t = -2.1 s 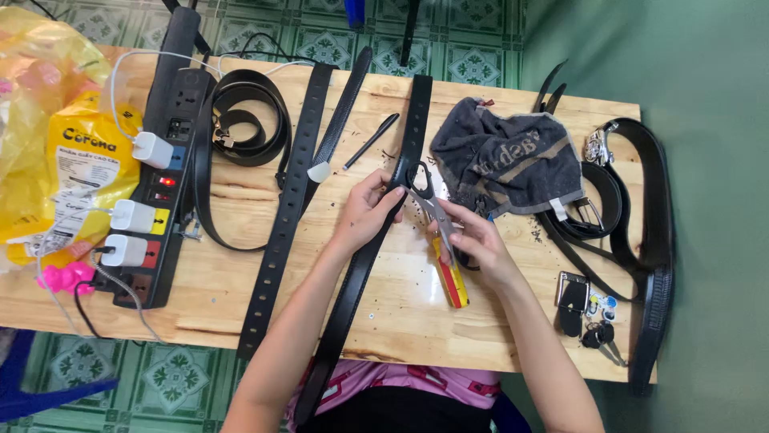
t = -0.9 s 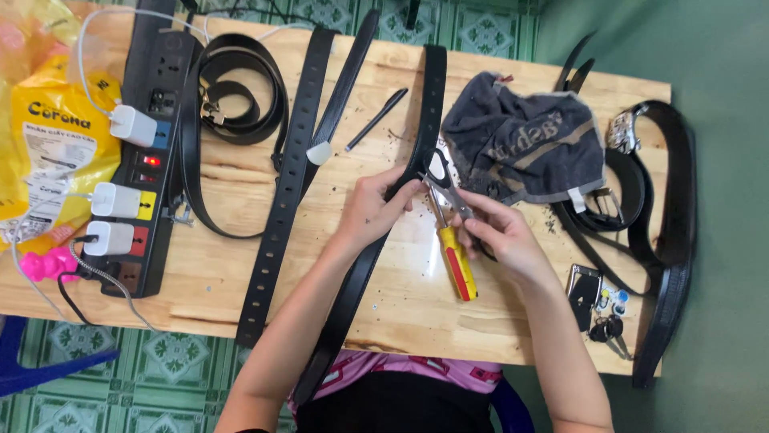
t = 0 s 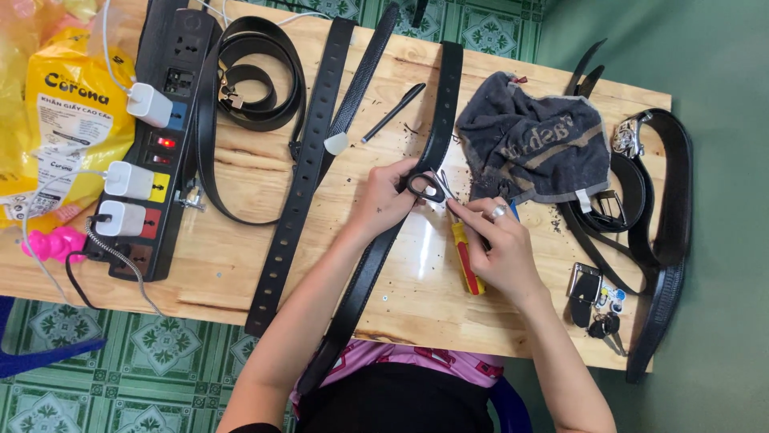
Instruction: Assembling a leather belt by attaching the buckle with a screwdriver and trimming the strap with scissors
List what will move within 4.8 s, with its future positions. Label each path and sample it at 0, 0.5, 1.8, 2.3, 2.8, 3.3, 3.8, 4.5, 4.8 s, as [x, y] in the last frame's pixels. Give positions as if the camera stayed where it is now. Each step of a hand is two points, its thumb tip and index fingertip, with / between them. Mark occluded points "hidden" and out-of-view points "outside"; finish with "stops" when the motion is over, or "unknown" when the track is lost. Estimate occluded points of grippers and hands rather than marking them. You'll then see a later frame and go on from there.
black leather strap with holes: [388, 232] [389, 234] [389, 228] [384, 227] [382, 224] [388, 224] [387, 227] [394, 224] [401, 213]
black-handled scissors: [452, 202] [454, 203] [460, 192] [459, 188] [456, 182] [463, 192] [454, 186] [464, 181] [466, 194]
left hand: [431, 177]/[434, 172] [434, 178]/[439, 177] [429, 180]/[426, 188] [426, 184]/[426, 179] [428, 179]/[431, 176] [430, 177]/[435, 175] [425, 187]/[424, 184] [418, 196]/[434, 184] [422, 175]/[439, 178]
right hand: [467, 221]/[448, 202] [468, 224]/[454, 202] [466, 205]/[450, 178] [492, 190]/[460, 183] [475, 192]/[448, 177] [471, 204]/[454, 177] [493, 194]/[450, 180] [492, 184]/[461, 182] [469, 206]/[456, 174]

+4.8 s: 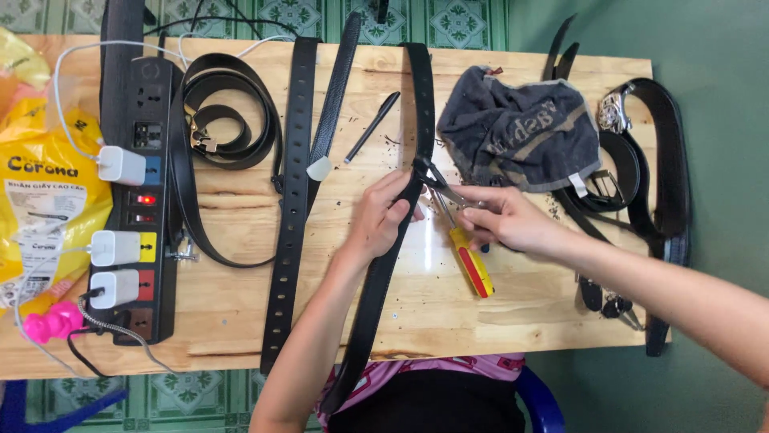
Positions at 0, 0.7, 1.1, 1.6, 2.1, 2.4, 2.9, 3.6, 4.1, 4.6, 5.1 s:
black leather strap with holes: [396, 238] [394, 253] [389, 260] [387, 262] [384, 265] [380, 269] [383, 265] [395, 256] [402, 239] stops
black-handled scissors: [459, 200] [464, 212] [464, 208] [465, 195] [461, 197] [462, 195] [471, 209] [500, 202] stops
black belt with ornate silver buckle: [613, 113] [613, 113] [613, 113] [613, 113] [613, 113] [613, 113] [613, 113] [613, 113] [640, 108] [648, 165] [578, 165]
left hand: [411, 199]/[429, 194] [412, 198]/[428, 191] [410, 199]/[425, 197] [407, 203]/[425, 197] [403, 202]/[420, 201] [402, 205]/[417, 208] [400, 199]/[416, 195] [408, 201]/[409, 167] stops
right hand: [464, 214]/[445, 183] [492, 252]/[476, 188] [505, 256]/[470, 194] [510, 230]/[471, 178] [511, 234]/[481, 225] [509, 231]/[490, 226] [504, 252]/[490, 245] [597, 158]/[587, 144] [663, 117]/[668, 95] [621, 162]/[669, 150] [563, 177]/[600, 149]

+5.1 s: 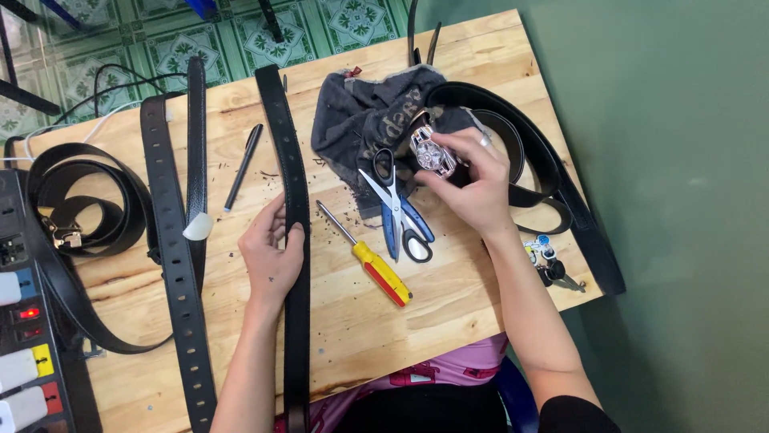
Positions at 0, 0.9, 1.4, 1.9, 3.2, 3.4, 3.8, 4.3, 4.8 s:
black belt with ornate silver buckle: [433, 150] [494, 137] [493, 132] [504, 143] [478, 138] [473, 136] [460, 137] [443, 138] [439, 141]
right hand: [415, 168]/[435, 131] [473, 152]/[524, 120] [475, 152]/[514, 164] [482, 164]/[518, 153] [459, 153]/[528, 124] [458, 156]/[495, 159] [446, 154]/[472, 156] [428, 156]/[454, 153] [431, 149]/[437, 138]

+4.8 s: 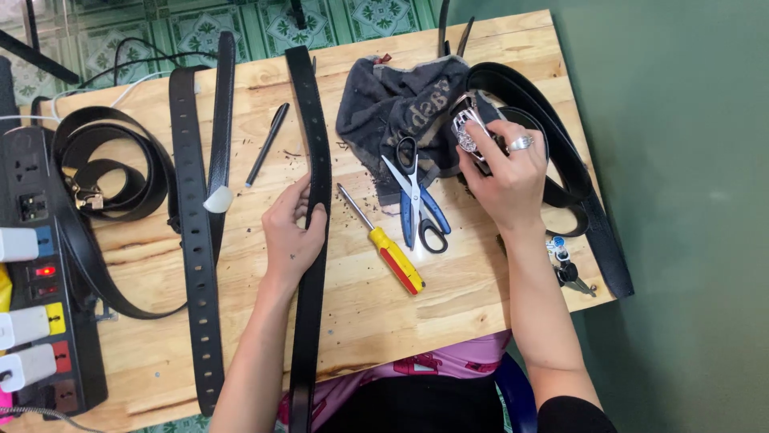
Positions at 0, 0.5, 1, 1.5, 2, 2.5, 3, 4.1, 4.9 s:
black leather strap with holes: [316, 250] [316, 250] [305, 234] stops
black belt with ornate silver buckle: [470, 132] [464, 140] [416, 162] [359, 214] [377, 220] [386, 233] [448, 181] [462, 168] [443, 178]
left hand: [316, 207]/[309, 172] [316, 207]/[310, 173] [328, 212]/[335, 187] [367, 225]/[350, 188] [363, 221]/[364, 205] [362, 229]/[366, 213] [338, 214]/[344, 202] stops
right hand: [461, 141]/[469, 129] [453, 144]/[468, 124] [414, 188]/[411, 188] [358, 242]/[367, 209] [377, 228]/[399, 247] [387, 255]/[383, 253] [478, 172]/[416, 197] [473, 207]/[440, 194] [469, 209]/[421, 199]

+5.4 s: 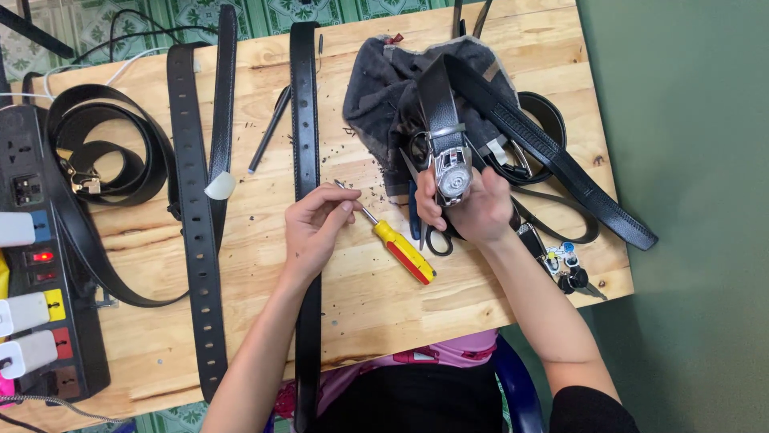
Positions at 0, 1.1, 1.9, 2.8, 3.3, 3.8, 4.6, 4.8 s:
black belt with ornate silver buckle: [452, 174] [456, 170] [451, 175] [464, 164] [456, 168] [467, 170] [456, 168] [457, 168]
right hand: [489, 177]/[428, 193] [479, 170]/[429, 190] [473, 218]/[424, 197] [472, 203]/[442, 190] [476, 200]/[433, 188] [483, 154]/[447, 192] [480, 196]/[433, 186] [475, 186]/[434, 187]

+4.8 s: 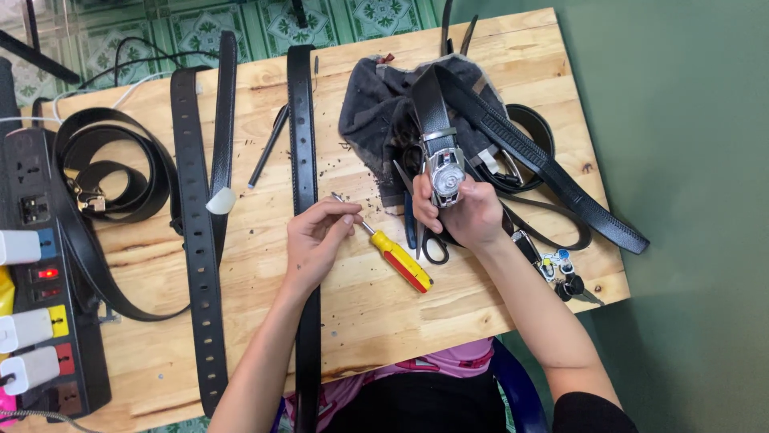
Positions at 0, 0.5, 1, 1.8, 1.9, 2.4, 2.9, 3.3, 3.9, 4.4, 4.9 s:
right hand: [465, 193]/[426, 195] [482, 164]/[435, 198] [465, 210]/[421, 198] [461, 203]/[420, 186] [465, 203]/[420, 186] [459, 191]/[420, 191] [467, 179]/[419, 186] [461, 205]/[420, 185] [448, 188]/[421, 189] [457, 191]/[421, 187] [457, 200]/[420, 184]

